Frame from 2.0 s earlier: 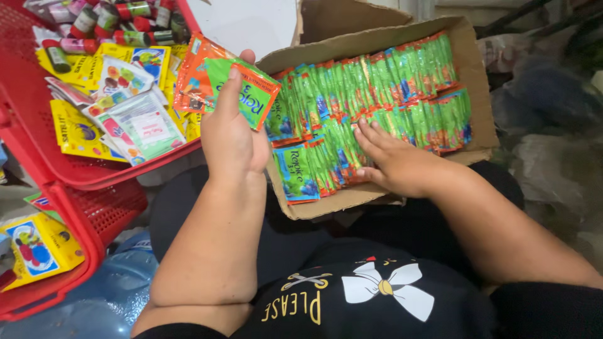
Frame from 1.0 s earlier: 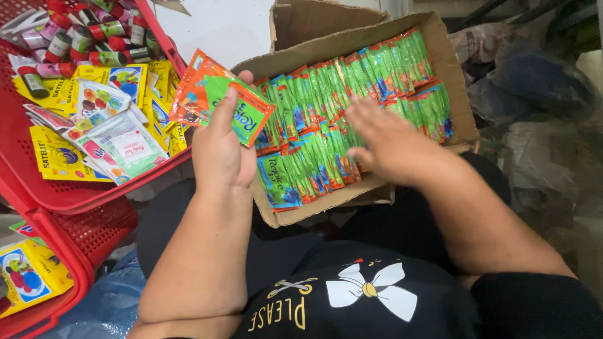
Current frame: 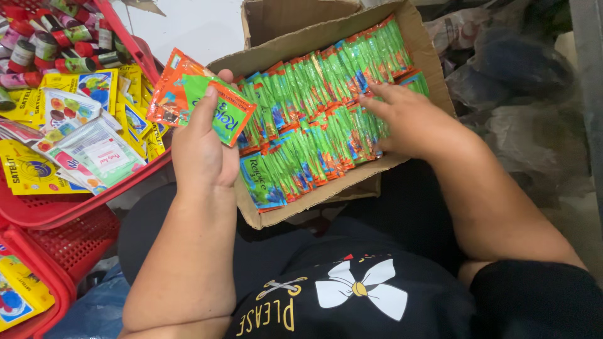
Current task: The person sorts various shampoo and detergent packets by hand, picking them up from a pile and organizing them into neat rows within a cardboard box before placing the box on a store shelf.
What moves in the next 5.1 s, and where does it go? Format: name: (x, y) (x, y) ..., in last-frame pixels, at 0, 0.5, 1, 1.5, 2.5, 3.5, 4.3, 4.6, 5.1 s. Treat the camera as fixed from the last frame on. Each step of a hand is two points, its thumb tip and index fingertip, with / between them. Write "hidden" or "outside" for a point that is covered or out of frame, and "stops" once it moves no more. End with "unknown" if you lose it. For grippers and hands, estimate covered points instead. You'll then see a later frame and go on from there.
green and orange Rejoice sachet: (219, 107) (220, 107) (224, 100) (215, 100) (188, 106) (230, 163) (191, 194) stops
green and orange Rejoice sachet: (173, 89) (171, 88) (169, 87) (161, 82) (151, 90) (133, 94) (193, 83) (275, 109) (284, 112)
left hand: (209, 90)/(208, 71) (208, 92)/(205, 73) (206, 91)/(204, 73) (201, 87)/(198, 66) (190, 91)/(191, 74) (138, 94)/(153, 81) (203, 91)/(212, 77) (257, 133)/(276, 93) (203, 96)/(177, 62)
right hand: (383, 143)/(364, 96) (382, 158)/(364, 100) (416, 116)/(413, 68) (405, 101)/(389, 71) (285, 206)/(251, 190) (286, 121)/(275, 114) (260, 148)/(259, 138) (296, 101)/(282, 90) (288, 111)/(283, 86)

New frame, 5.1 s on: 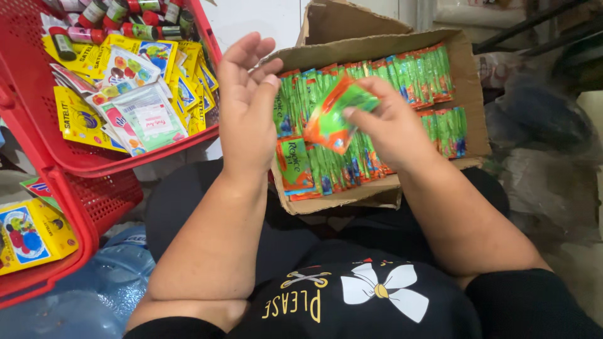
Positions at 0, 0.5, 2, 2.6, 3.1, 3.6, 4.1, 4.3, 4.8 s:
cardboard box of green sachets: (377, 121) (377, 121) (377, 140) (394, 134) (423, 130) (514, 146) outside outside outside
green and orange Rejoice sachet: (339, 113) (292, 165) (338, 213) (357, 213) (392, 229) (454, 278) outside outside outside
left hand: (272, 80)/(257, 40) (253, 71)/(234, 36) (298, 133)/(297, 121) (303, 134)/(313, 124) (305, 146)/(326, 138) (367, 146)/(402, 123) (589, 212)/outside outside outside
right hand: (344, 113)/(344, 87) (299, 165)/(290, 129) (385, 226)/(380, 217) (403, 225)/(402, 210) (483, 235)/(478, 234) outside/(594, 294) outside outside outside

